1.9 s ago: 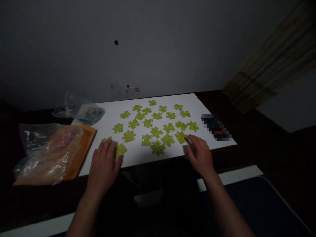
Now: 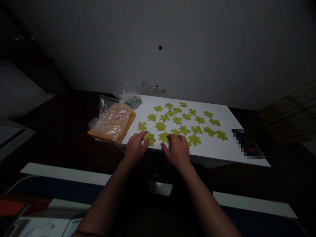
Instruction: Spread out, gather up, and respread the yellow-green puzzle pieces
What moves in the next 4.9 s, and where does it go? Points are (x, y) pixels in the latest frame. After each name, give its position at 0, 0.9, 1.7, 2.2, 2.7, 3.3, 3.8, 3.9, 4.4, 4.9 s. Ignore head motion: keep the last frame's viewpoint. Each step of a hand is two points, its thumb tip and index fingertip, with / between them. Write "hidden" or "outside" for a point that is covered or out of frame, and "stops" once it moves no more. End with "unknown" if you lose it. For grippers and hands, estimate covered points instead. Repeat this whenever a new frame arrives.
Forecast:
yellow-green puzzle piece: (150, 139) (151, 139) (145, 138) (138, 137) (143, 130) (151, 129) stops
yellow-green puzzle piece: (142, 126) (142, 126) (142, 127) (151, 130) (156, 139) hidden hidden hidden hidden hidden
yellow-green puzzle piece: (160, 126) (160, 126) (160, 126) (160, 126) (160, 126) (166, 128) (174, 126) (174, 126) hidden hidden
yellow-green puzzle piece: (195, 140) (195, 140) (195, 140) (195, 140) (195, 140) (197, 137) (205, 135) stops
yellow-green puzzle piece: hidden hidden (187, 143) (187, 143) (187, 143) (186, 141) (194, 139) (193, 139) (196, 137) (196, 137)
yellow-green puzzle piece: (175, 132) (175, 132) (175, 132) (175, 132) (175, 132) (175, 132) (186, 128) (187, 128) stops
yellow-green puzzle piece: (184, 130) (184, 130) (184, 130) (184, 130) (184, 130) (184, 130) (190, 123) stops
left hand: (147, 139)/(147, 133) (151, 154)/(154, 143) (145, 157)/(150, 144) (138, 155)/(142, 143) (145, 149)/(146, 135) (171, 150)/(170, 136) (191, 149)/(185, 134) (189, 147)/(185, 133) (179, 133)/(174, 122) (181, 132)/(175, 121)
right hand: (164, 143)/(167, 137) (169, 143)/(164, 134) (143, 130)/(141, 124) (153, 132)/(148, 127) (158, 145)/(154, 142) (187, 153)/(186, 143) (198, 150)/(197, 142) (200, 150)/(200, 141) (211, 138)/(220, 132) (211, 138)/(222, 133)

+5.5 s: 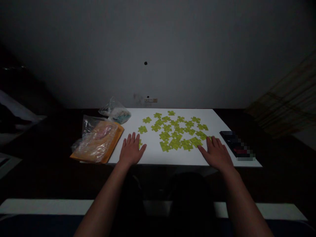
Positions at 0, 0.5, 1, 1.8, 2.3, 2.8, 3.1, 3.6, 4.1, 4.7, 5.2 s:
yellow-green puzzle piece: (164, 136) (164, 136) (164, 136) (164, 136) (164, 136) (164, 136) (164, 136) (164, 134) (150, 132) (149, 132) (154, 131)
left hand: (144, 145)/(138, 135) (143, 145)/(138, 136) (143, 146)/(138, 136) (141, 143)/(135, 129) (140, 147)/(138, 138) stops
right hand: (200, 146)/(207, 138) (169, 131)/(170, 129) (164, 126)/(165, 124) (192, 149)/(194, 141) (191, 149)/(194, 142) (191, 149)/(192, 141) (167, 140)/(170, 139) (161, 138)/(166, 131) (150, 132)/(150, 128) (150, 130)/(150, 127) (155, 133)/(154, 125)

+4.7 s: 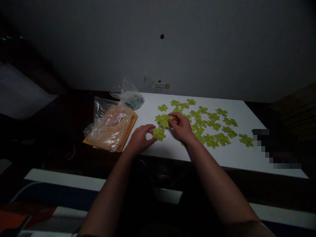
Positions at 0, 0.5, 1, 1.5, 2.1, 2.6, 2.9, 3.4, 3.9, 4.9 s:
yellow-green puzzle piece: (159, 134) (158, 134) (159, 135) (160, 137) (164, 140) (161, 138) stops
yellow-green puzzle piece: (197, 139) (197, 139) (197, 139) (197, 139) (197, 139) (197, 139) (194, 141) (193, 143) (192, 145) (175, 144)
yellow-green puzzle piece: (166, 121) (170, 121) (171, 127) stops
left hand: (155, 138)/(155, 128) (154, 139)/(154, 128) (155, 140)/(154, 130) (158, 139)/(158, 129) (165, 141)/(167, 132) (154, 136)/(152, 129) (153, 135)/(153, 129) (153, 135)/(151, 129) (153, 136)/(152, 129) (155, 147)/(155, 137)
right hand: (169, 120)/(168, 116) (173, 124)/(173, 114) (175, 122)/(173, 121) (191, 148)/(187, 144) (188, 155)/(183, 150) (197, 155)/(193, 145) (197, 155)/(193, 149) (195, 153)/(197, 146) (195, 151)/(198, 139) (178, 151)/(181, 139)

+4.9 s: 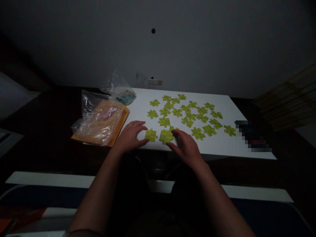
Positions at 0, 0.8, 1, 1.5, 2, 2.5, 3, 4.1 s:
yellow-green puzzle piece: (166, 136) (160, 134) stops
yellow-green puzzle piece: (209, 130) (209, 130) (209, 130) (209, 130) (213, 133) (210, 139) (208, 142) (205, 144)
yellow-green puzzle piece: (198, 134) (198, 134) (199, 131) (211, 132) stops
left hand: (147, 140)/(147, 131) (148, 135)/(146, 126) stops
right hand: (169, 143)/(172, 132) (175, 144)/(173, 135) (195, 144)/(193, 135) (214, 140)/(214, 133) (211, 137)/(214, 135) (206, 141)/(214, 137) (204, 146)/(211, 140) (199, 147)/(208, 144)

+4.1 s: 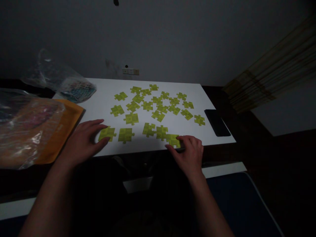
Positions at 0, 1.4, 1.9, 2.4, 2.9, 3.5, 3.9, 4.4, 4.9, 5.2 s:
yellow-green puzzle piece: (173, 140) (182, 132) (182, 132) (182, 131) (176, 123) stops
right hand: (168, 144)/(177, 139) (163, 147)/(163, 138) (163, 147)/(162, 137) (176, 148)/(178, 137) (173, 137)/(175, 129) (173, 136)/(175, 128) (173, 136)/(175, 129) (173, 136)/(175, 127) (210, 120)/(214, 116) (195, 121)/(194, 110)

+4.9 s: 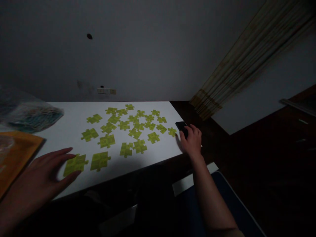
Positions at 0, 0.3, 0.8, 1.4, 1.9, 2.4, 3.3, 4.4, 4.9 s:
yellow-green puzzle piece: (172, 132) (169, 130) (171, 138) (164, 144) (158, 153) (155, 151) stops
yellow-green puzzle piece: (161, 128) (161, 128) (161, 128) (161, 128) (161, 128) (161, 128) (160, 129) (164, 141) (164, 141)
right hand: (181, 132)/(183, 128) (169, 135)/(167, 126) (169, 142)/(169, 137) (161, 148)/(167, 140) (153, 156)/(159, 149) (154, 141)/(153, 136) (161, 133)/(161, 128) (164, 125)/(163, 122) (161, 121)/(164, 121)

